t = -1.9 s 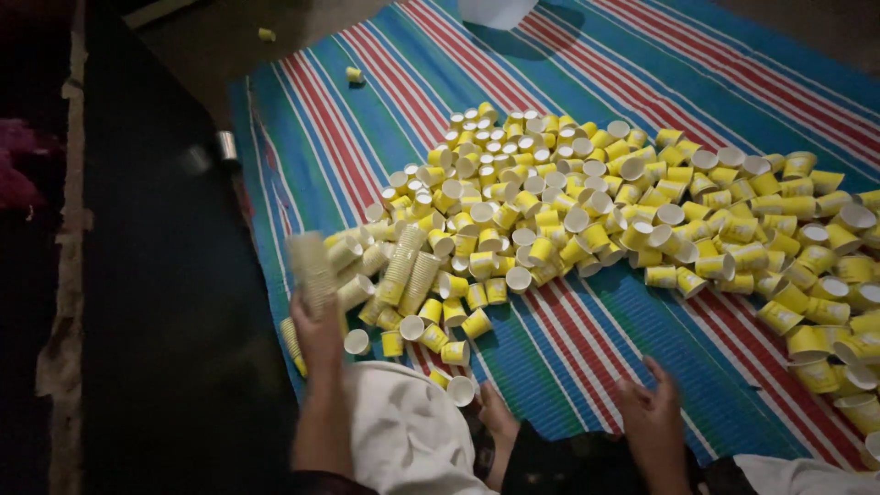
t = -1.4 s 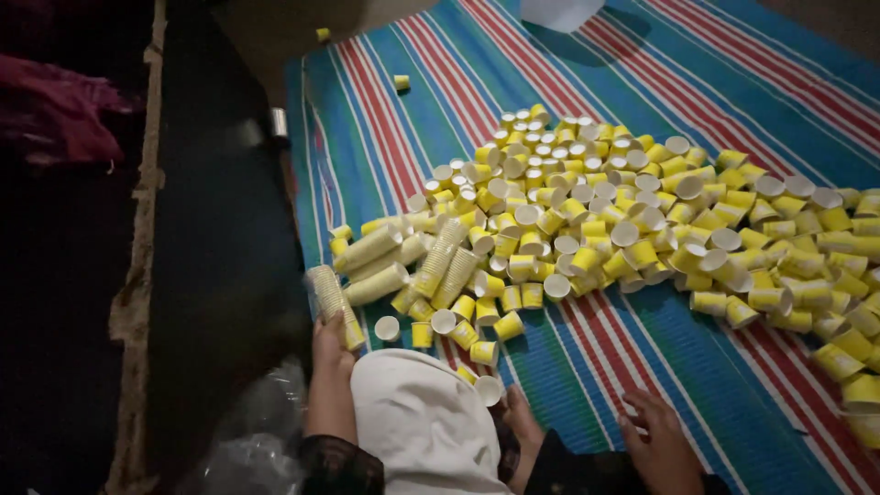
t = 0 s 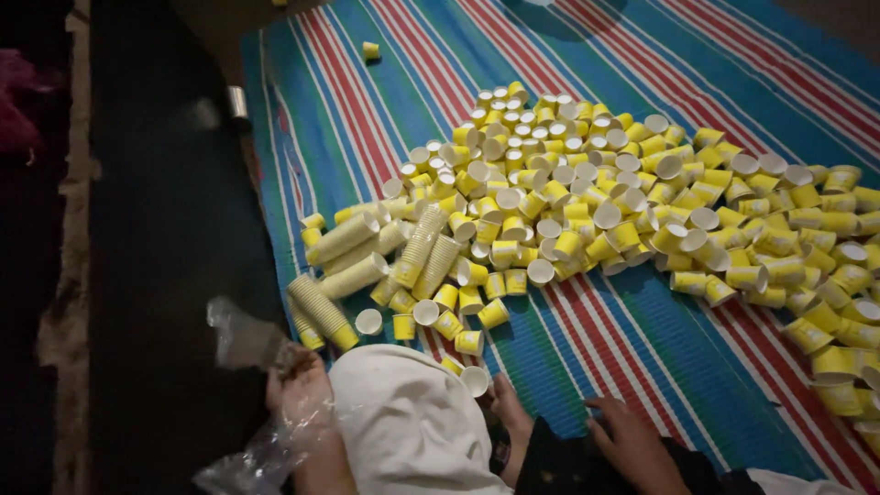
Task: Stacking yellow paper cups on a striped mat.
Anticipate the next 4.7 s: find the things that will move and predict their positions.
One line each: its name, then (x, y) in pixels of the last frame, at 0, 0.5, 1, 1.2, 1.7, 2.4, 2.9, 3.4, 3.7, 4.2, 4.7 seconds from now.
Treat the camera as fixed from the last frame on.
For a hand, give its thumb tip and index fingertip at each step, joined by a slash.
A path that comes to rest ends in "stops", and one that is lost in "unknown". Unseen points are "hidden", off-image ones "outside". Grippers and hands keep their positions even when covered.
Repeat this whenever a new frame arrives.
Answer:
clear plastic sleeve: (268, 378) (267, 334) (273, 311) (301, 349) (301, 349) hidden hidden hidden hidden hidden hidden
yellow paper cup: (492, 313) (492, 313) (543, 357) (590, 383) (598, 384) hidden hidden (585, 396) (587, 393) (589, 388) (591, 383)
yellow paper cup: (540, 271) (540, 271) (540, 271) (540, 271) (540, 271) (540, 271) (563, 316) (613, 402) (593, 385) hidden hidden
left hand: (269, 366)/(274, 353) (274, 361)/(286, 377) (311, 349)/(270, 361) (393, 333)/(343, 311) (602, 397)/(593, 365) (581, 396)/(584, 389) (575, 399)/(573, 389) (581, 402)/(582, 374) (585, 387)/(587, 377) (597, 387)/(597, 337) (587, 389)/(593, 360)
right hand: (588, 423)/(589, 401) (514, 354)/(508, 334) (555, 376)/(555, 364) (602, 398)/(605, 390) (606, 390)/(607, 374) (587, 360)/(590, 343) (557, 329)/(566, 322) (609, 410)/(615, 372) (599, 399)/(598, 370) (601, 372)/(595, 351) (693, 323)/(725, 285)

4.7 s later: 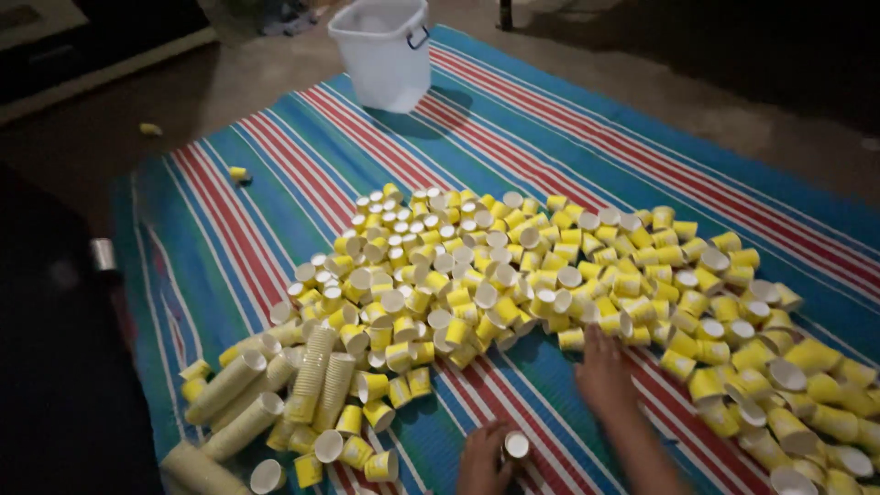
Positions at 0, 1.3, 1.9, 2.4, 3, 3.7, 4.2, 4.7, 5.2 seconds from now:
yellow paper cup: (571, 340) (571, 340) (581, 338) (526, 420) (524, 426) hidden hidden hidden hidden
yellow paper cup: hidden (611, 319) (611, 319) (611, 319) (611, 319) (611, 319) (614, 335) (572, 335) (572, 335)
left hand: (509, 457)/(507, 424) (511, 441)/(512, 400) (508, 440)/(509, 424) (517, 456)/(506, 413) (522, 453)/(505, 404) (517, 442)/(513, 412) (513, 438)/(511, 424) (518, 412)/(516, 402) (521, 424)/(521, 420)
right hand: (577, 365)/(591, 325) (521, 418)/(521, 406) (579, 355)/(591, 328) (532, 435)/(528, 407) (523, 437)/(530, 417) (577, 396)/(573, 377) (606, 360)/(615, 344) (574, 363)/(600, 334) (572, 348)/(602, 320)

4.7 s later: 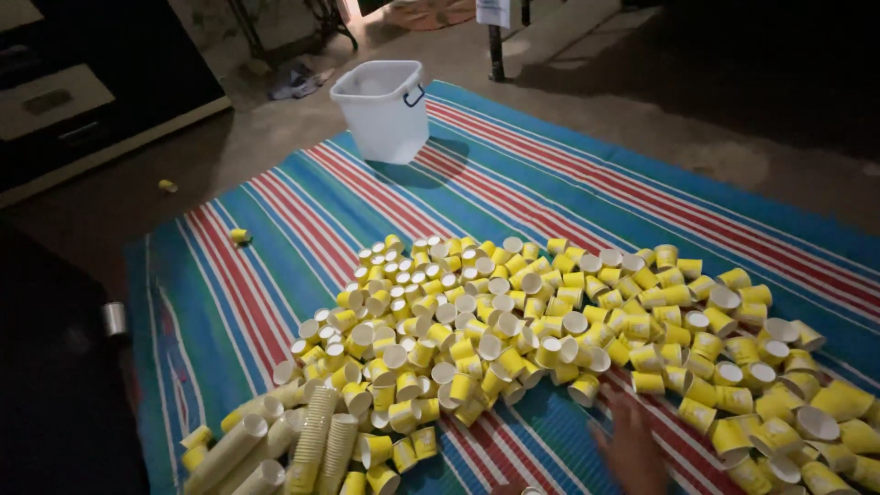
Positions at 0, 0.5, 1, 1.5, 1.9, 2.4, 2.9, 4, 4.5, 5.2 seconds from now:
yellow paper cup: (584, 391) (584, 391) (586, 403) (582, 420) (568, 453) outside hidden hidden hidden hidden
yellow paper cup: (697, 414) (697, 414) (697, 414) (697, 414) (697, 414) (697, 414) (697, 414) outside hidden hidden
yellow paper cup: (729, 439) (729, 439) (729, 439) (729, 439) (729, 439) (729, 439) (729, 439) (729, 439) (722, 438) (684, 449)
left hand: (538, 475)/(536, 463) (542, 489)/(542, 483) outside/(529, 485) outside/(526, 486) outside/(531, 485) outside/(526, 477) outside/(534, 489) outside outside/(527, 488) outside/(525, 491)
right hand: (594, 421)/(618, 388) (589, 405)/(620, 373) (588, 427)/(597, 388) (590, 445)/(602, 411) (583, 472)/(587, 438) outside/(534, 491) (658, 442)/(659, 398) outside/(536, 494) (715, 462)/(700, 423) (685, 456)/(693, 428)

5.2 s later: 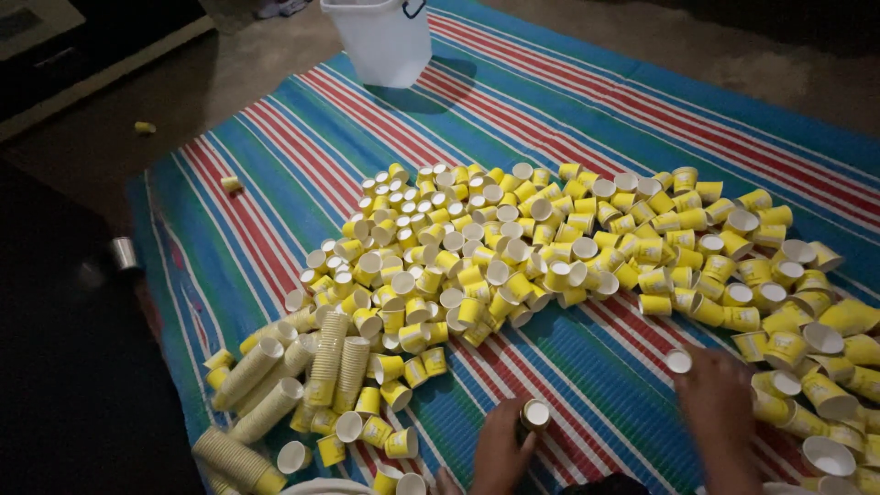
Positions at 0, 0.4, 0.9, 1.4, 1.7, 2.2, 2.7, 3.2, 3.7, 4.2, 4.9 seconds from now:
yellow paper cup: (679, 362) (617, 374) (541, 410) (539, 419) hidden hidden hidden hidden hidden hidden hidden
yellow paper cup: (770, 407) (770, 407) (770, 407) (770, 407) (770, 407) (762, 407) (738, 397) (589, 409) (540, 412) (528, 417) hidden
left hand: (535, 436)/(526, 403) (536, 436)/(525, 398) (550, 437)/(522, 384) (543, 434)/(528, 395) (537, 435)/(526, 401) (531, 441)/(525, 409) (533, 441)/(525, 406) (559, 443)/(525, 390) (551, 437)/(526, 391) (534, 430)/(522, 391) (535, 435)/(530, 404)
right hand: (680, 372)/(690, 348) (613, 382)/(636, 349) (548, 415)/(551, 377) (547, 429)/(540, 388) (635, 388)/(642, 359) (776, 424)/(786, 393) (728, 411)/(749, 386) (591, 425)/(588, 389) (552, 428)/(552, 398) (543, 454)/(525, 413) (579, 416)/(566, 379)

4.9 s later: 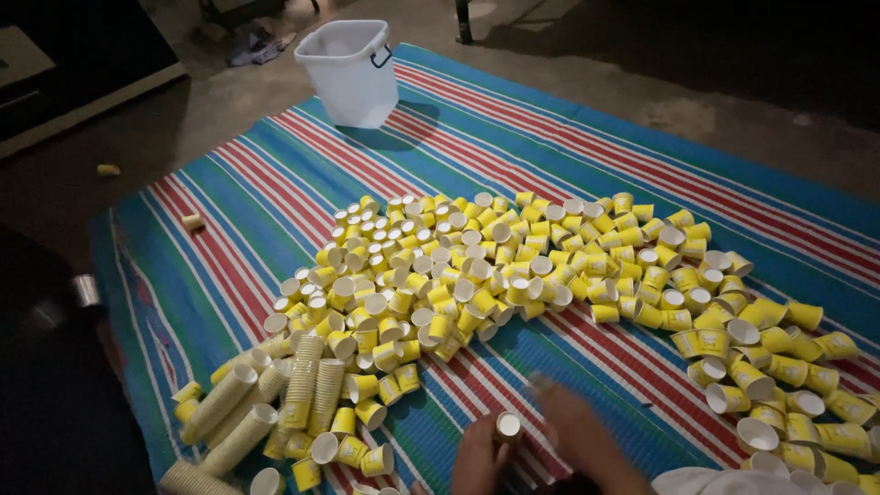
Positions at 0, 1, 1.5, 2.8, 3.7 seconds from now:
yellow paper cup: (726, 399) (731, 403) (634, 373) (505, 410) (510, 433)
right hand: (546, 421)/(531, 387) (678, 390)/(723, 401) (637, 383)/(654, 371) (514, 426)/(524, 388) (520, 450)/(515, 418)

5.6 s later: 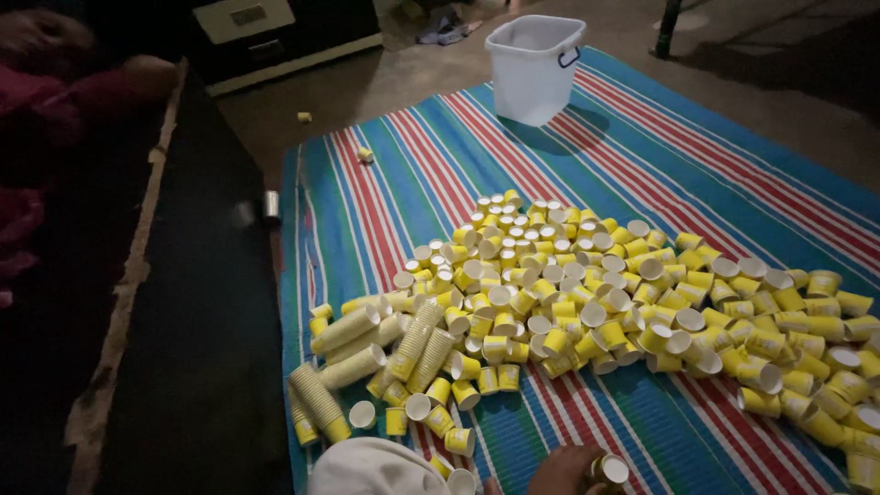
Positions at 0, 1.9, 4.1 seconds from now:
left hand: (612, 483)/(606, 465) (624, 484)/(613, 468) (623, 482)/(619, 447)

